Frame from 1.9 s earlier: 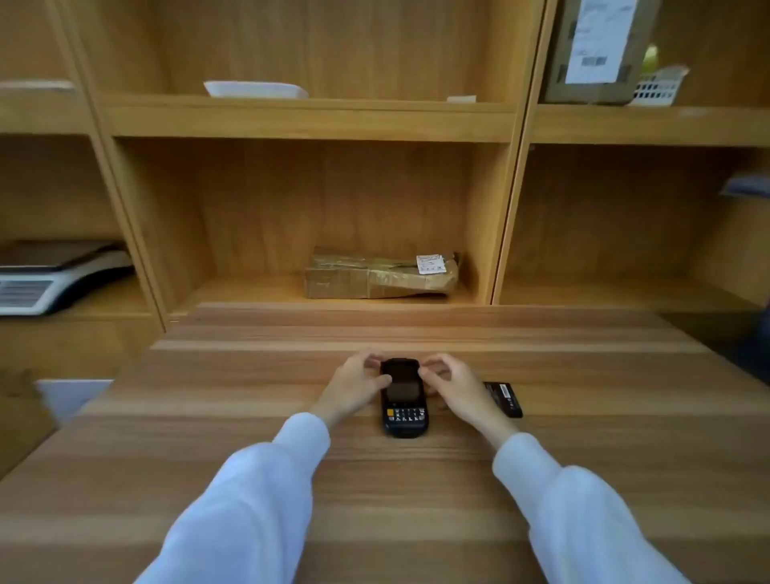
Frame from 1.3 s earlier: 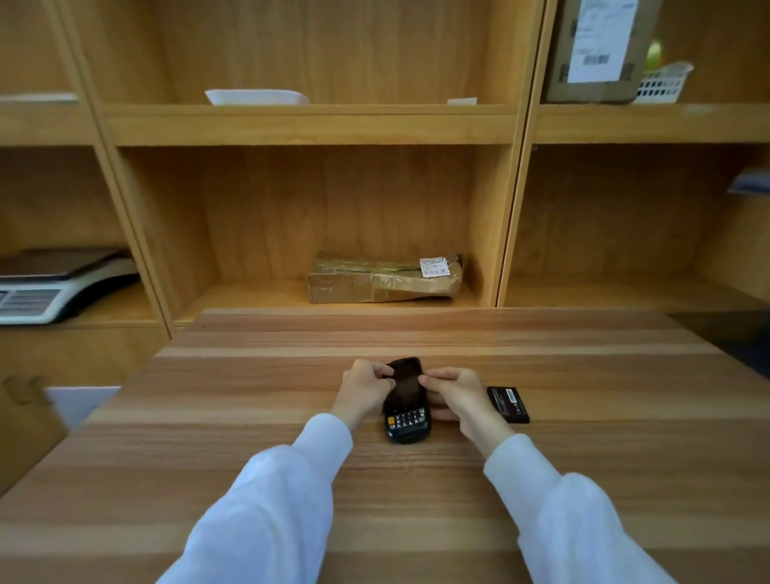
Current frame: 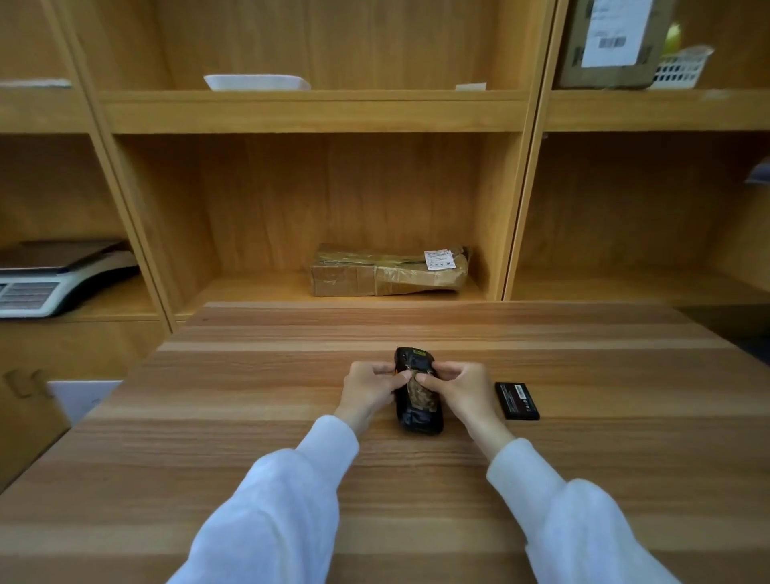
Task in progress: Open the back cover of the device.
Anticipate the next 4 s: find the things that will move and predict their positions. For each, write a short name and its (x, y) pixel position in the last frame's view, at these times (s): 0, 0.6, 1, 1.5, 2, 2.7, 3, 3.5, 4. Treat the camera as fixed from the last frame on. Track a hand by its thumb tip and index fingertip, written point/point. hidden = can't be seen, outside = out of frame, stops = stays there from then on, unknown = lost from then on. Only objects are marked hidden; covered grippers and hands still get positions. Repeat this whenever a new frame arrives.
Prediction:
left hand: (410, 373)/(397, 368) (403, 387)/(391, 379) (425, 376)/(409, 349) (426, 389)/(417, 360) (426, 388)/(416, 360) (397, 374)/(408, 358) stops
right hand: (417, 378)/(433, 364) (408, 389)/(430, 376) (429, 375)/(427, 376) (430, 373)/(427, 375) (434, 374)/(426, 371) (413, 384)/(418, 360) (409, 391)/(417, 358) stops

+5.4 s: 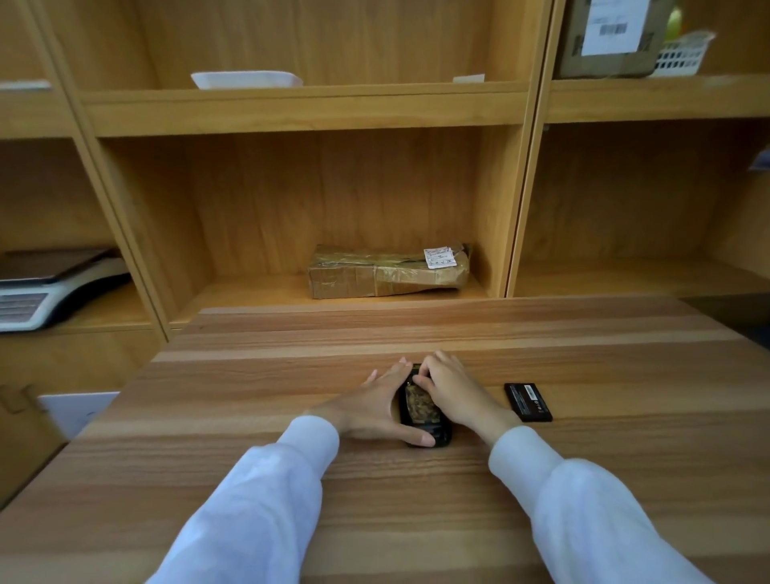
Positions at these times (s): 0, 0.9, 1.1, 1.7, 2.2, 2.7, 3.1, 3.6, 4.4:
left hand: (431, 443)/(411, 362) (431, 441)/(414, 361) (432, 442)/(417, 363) (434, 443)/(416, 361) (434, 440)/(414, 360) (434, 441)/(406, 377) (435, 440)/(408, 375) stops
right hand: (413, 373)/(420, 380) (420, 371)/(424, 381) (422, 373)/(426, 382) (413, 370)/(421, 376) (424, 368)/(425, 381) (441, 382)/(431, 377) (454, 389)/(430, 379) (436, 380)/(422, 384) (416, 361)/(421, 368)

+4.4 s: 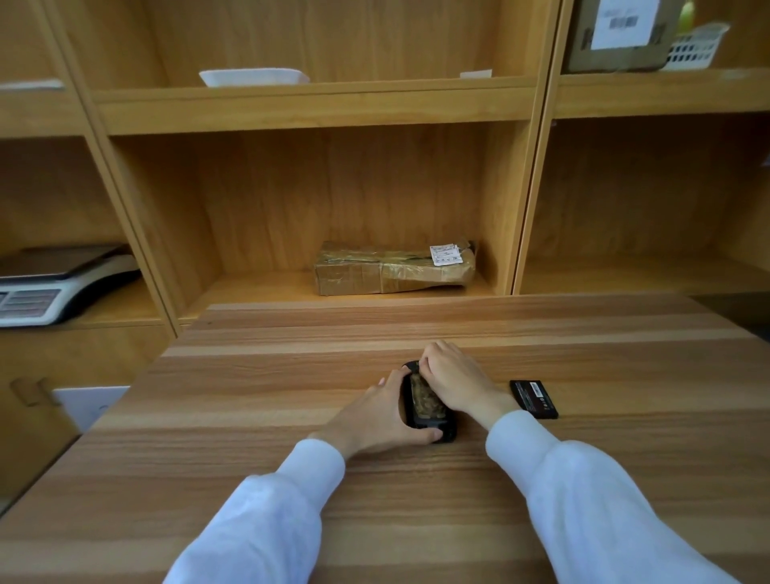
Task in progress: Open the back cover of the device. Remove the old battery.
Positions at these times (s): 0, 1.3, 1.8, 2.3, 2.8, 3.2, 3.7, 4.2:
black back cover with brown patch: (426, 397) (400, 378) (328, 392) (302, 405) stops
left hand: (443, 435)/(417, 368) (414, 411)/(394, 337) (342, 423)/(331, 355) (307, 429)/(308, 378) (379, 392)/(382, 369) (421, 414)/(420, 384) stops
right hand: (421, 357)/(427, 364) (402, 353)/(402, 342) (360, 362)/(356, 356) (394, 363)/(386, 363) (432, 386)/(428, 379) (437, 414)/(434, 389) (438, 413)/(441, 373) (434, 420)/(440, 387)

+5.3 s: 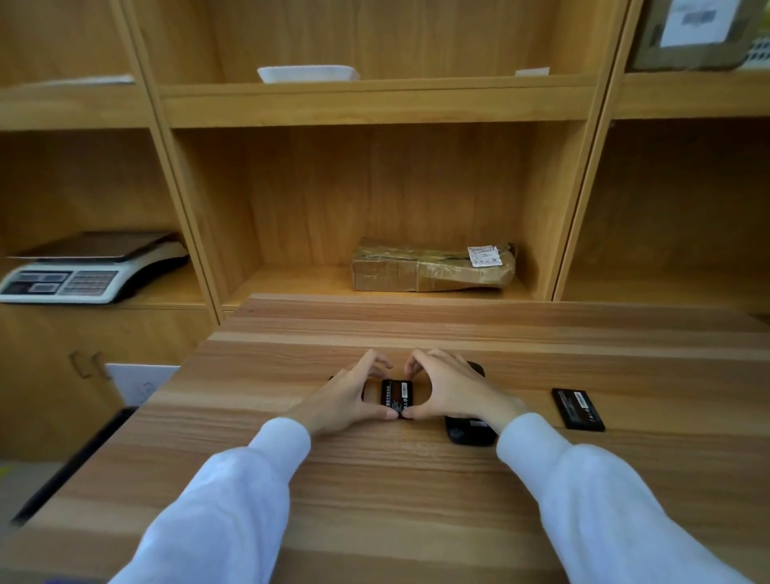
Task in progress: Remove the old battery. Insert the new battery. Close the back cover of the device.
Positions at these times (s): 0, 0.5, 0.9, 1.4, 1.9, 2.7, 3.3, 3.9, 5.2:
black back cover with brown patch: (346, 393) (346, 393) (346, 393) (346, 393) (346, 393) (346, 393) (346, 393) (345, 397) (479, 392)
black rectangular battery: (397, 395) (396, 400) (400, 400) (406, 400) (413, 400) stops
black rectangular battery: (577, 409) (577, 409) (577, 409) (580, 409) (500, 400) (471, 406) (470, 403) (468, 402) hidden
left hand: (399, 414)/(391, 370) (408, 408)/(407, 365) (446, 398)/(448, 368) (443, 396)/(449, 372) (436, 399)/(448, 375) (432, 400)/(449, 388) (420, 397)/(436, 374) (346, 419)/(354, 362) (473, 420)/(461, 347)
right hand: (403, 413)/(407, 378) (428, 395)/(424, 365) (514, 396)/(508, 371) (578, 432)/(566, 392) (497, 409)/(488, 377) (467, 417)/(467, 402) (466, 408)/(466, 392) (459, 396)/(456, 386) (483, 396)/(483, 352)

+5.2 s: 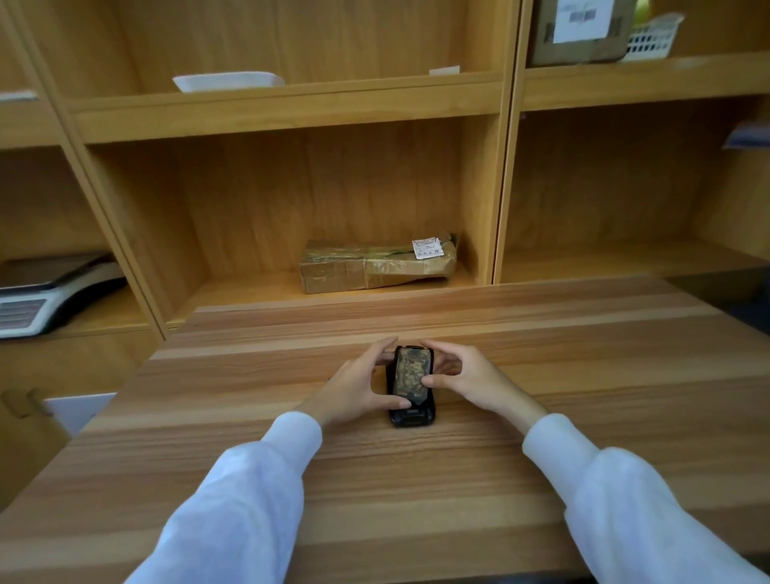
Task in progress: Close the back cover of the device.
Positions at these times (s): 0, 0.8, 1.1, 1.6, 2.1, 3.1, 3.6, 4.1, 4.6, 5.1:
left hand: (412, 403)/(399, 336) (402, 406)/(399, 351) (401, 407)/(396, 353) (406, 406)/(395, 355) (404, 405)/(396, 358) (412, 385)/(405, 363) (409, 381)/(400, 364) (410, 384)/(410, 365) (418, 387)/(409, 367) (418, 387)/(409, 367)
right hand: (421, 380)/(420, 339) (418, 384)/(407, 341) (415, 395)/(413, 351) (415, 391)/(414, 352) (416, 391)/(416, 361) (419, 373)/(423, 369) stops

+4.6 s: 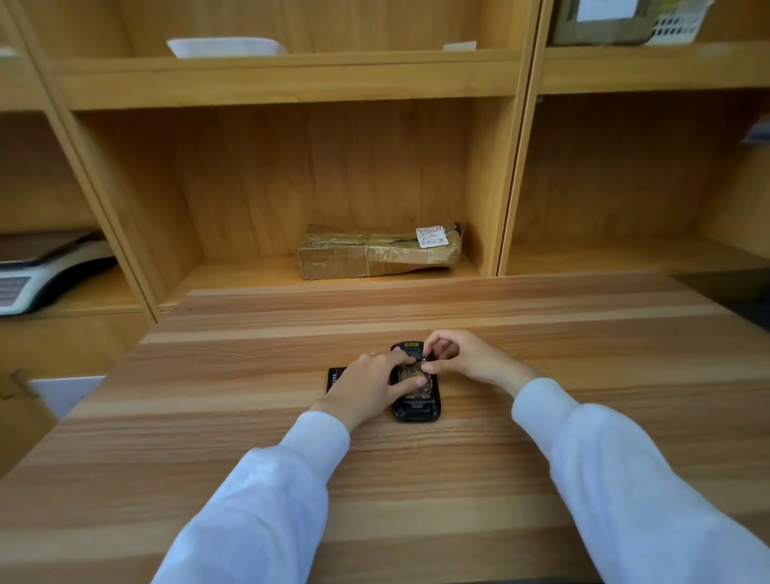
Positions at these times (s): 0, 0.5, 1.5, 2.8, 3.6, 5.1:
left hand: (423, 381)/(413, 359) (422, 381)/(413, 359) (395, 361)/(402, 354) (400, 361)/(398, 358) (417, 371)/(401, 356) (399, 377)/(382, 362)
right hand: (419, 366)/(422, 357) (420, 369)/(424, 359) (409, 362)/(422, 348) (405, 365)/(423, 354) (432, 355)/(430, 349) (419, 376)/(426, 355)

